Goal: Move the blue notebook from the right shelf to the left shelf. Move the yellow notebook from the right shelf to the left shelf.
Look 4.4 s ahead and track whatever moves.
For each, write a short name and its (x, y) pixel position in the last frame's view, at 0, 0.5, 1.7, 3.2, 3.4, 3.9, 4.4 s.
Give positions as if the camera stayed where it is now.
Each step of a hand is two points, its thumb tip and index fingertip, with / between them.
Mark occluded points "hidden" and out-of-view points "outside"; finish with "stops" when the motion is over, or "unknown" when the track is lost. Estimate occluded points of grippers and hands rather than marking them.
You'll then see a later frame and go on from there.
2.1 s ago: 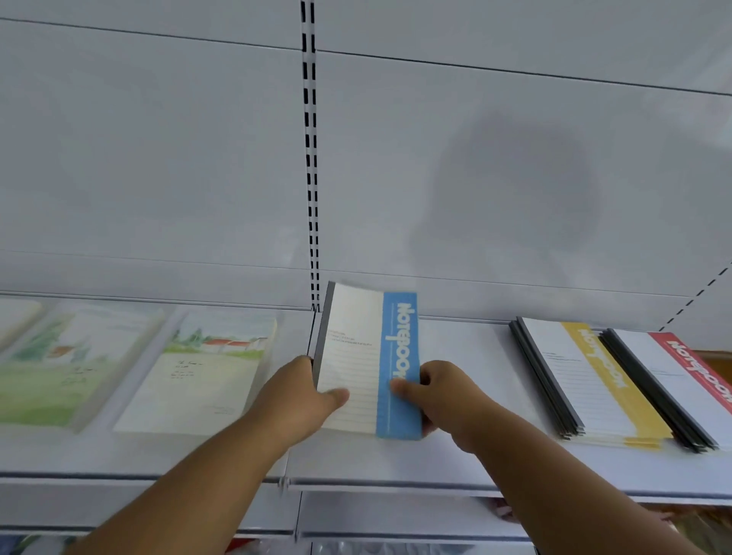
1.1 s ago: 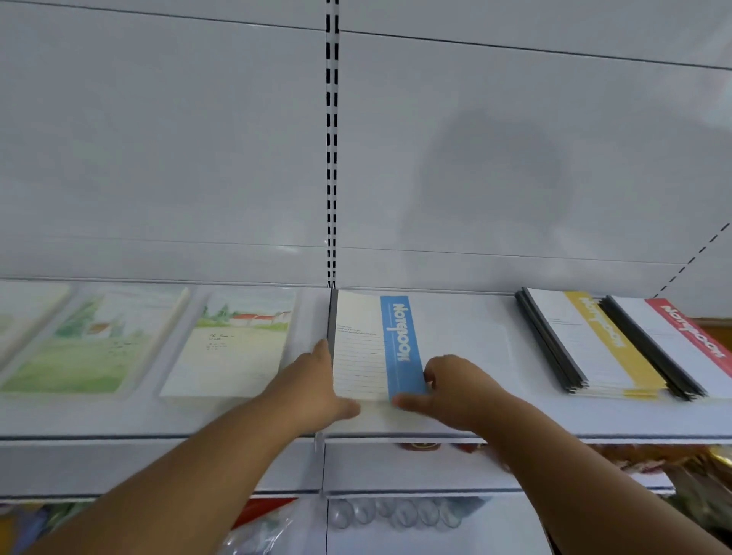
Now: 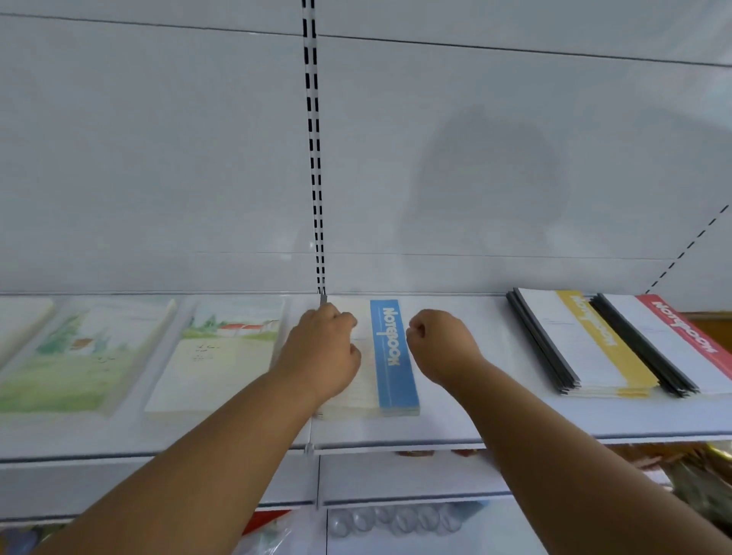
stack of yellow-striped notebooks: (581, 340) (581, 340) (588, 339) (576, 333) (587, 331) (559, 334) (524, 321)
left hand: (351, 337)/(352, 317) (345, 330)/(323, 311) (565, 320)/(544, 327) (513, 262)/(539, 270) (538, 286)/(536, 300) (554, 343)/(487, 306) (493, 336)/(484, 330)
right hand: (419, 329)/(421, 345) (396, 335)/(407, 341) (597, 346)/(609, 345) (612, 256)/(593, 292) (639, 278)/(587, 289) (591, 337)/(571, 318) (548, 329)/(551, 333)

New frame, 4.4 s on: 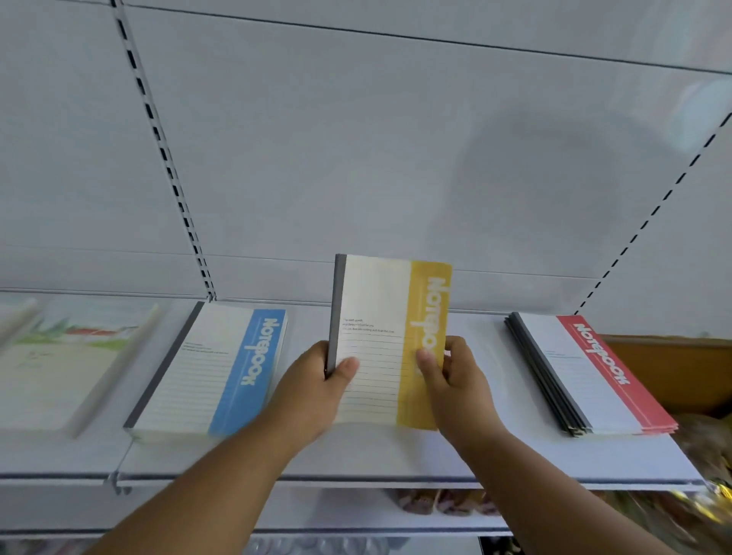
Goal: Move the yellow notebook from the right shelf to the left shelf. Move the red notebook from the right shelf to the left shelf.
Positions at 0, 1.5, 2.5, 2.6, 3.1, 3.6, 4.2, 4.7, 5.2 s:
stack of yellow-striped notebooks: (389, 341) (361, 376) (373, 375) stops
stack of red-striped notebooks: (586, 373) (586, 373) (586, 373) (586, 373) (586, 373) (586, 373) (577, 374) (594, 349) (610, 369)
left hand: (354, 356)/(353, 349) (296, 433)/(314, 365) (320, 372)/(318, 377) (320, 374)/(319, 378) (323, 377)/(323, 377) (416, 346)/(388, 338) (564, 345)/(546, 356) (576, 339)/(551, 321) (568, 302)/(576, 283)
right hand: (420, 351)/(424, 356) (402, 440)/(426, 441) (409, 365)/(421, 376) (407, 364)/(421, 378) (404, 364)/(420, 377) (501, 352)/(518, 375) (594, 374)/(602, 364) (659, 306)/(611, 312) (665, 315)/(642, 321)

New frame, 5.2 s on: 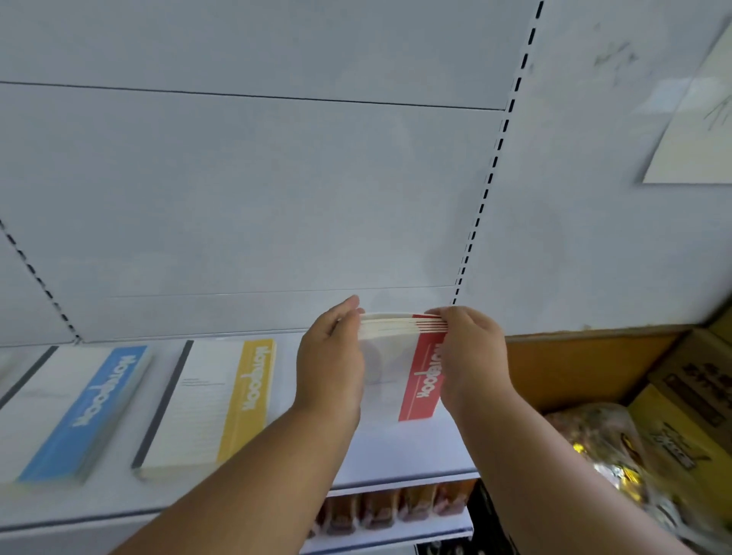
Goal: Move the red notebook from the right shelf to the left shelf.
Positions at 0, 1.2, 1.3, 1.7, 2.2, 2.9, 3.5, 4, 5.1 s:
stack of red-striped notebooks: (398, 368) (403, 368) (401, 367) (401, 374) (367, 371) (353, 391) stops
left hand: (349, 312)/(360, 294) (372, 371)/(352, 330) (372, 380)/(351, 341) (369, 397)/(348, 359) (340, 382)/(329, 379) (342, 414)/(309, 385) (309, 457)/(321, 396) (299, 445)/(314, 405) (318, 406)/(301, 399)
right hand: (443, 315)/(421, 322) (454, 346)/(444, 316) (444, 356)/(432, 330) (433, 375)/(428, 346) (396, 360)/(399, 380) (364, 396)/(390, 409) (378, 454)/(390, 437) (381, 449)/(393, 427) (423, 404)/(424, 409)

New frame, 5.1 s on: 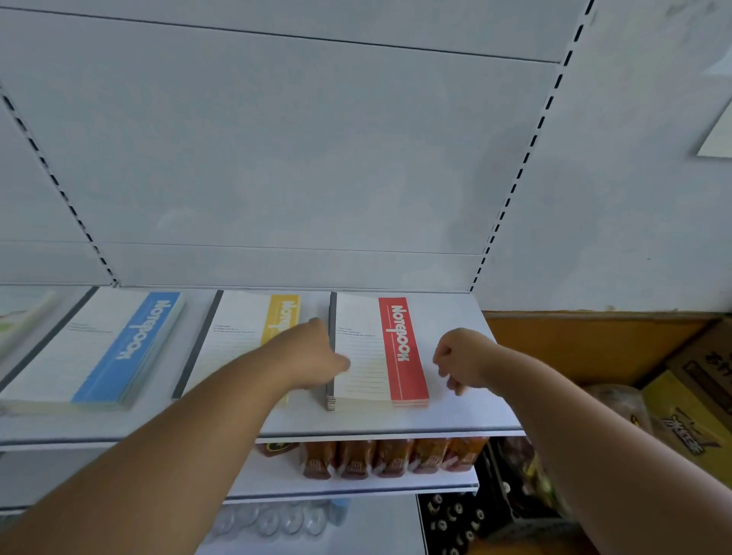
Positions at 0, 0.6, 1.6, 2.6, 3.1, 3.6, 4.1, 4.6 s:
left hand: (343, 357)/(327, 350) (325, 350)/(324, 352) (323, 398)/(321, 402) (323, 351)/(327, 352) unknown
right hand: (443, 365)/(443, 370) (400, 339)/(414, 348) (411, 397)/(427, 400) (409, 344)/(414, 354) (402, 328)/(402, 338) (402, 321)/(412, 328) (400, 348)/(401, 338) (398, 336)/(403, 330)

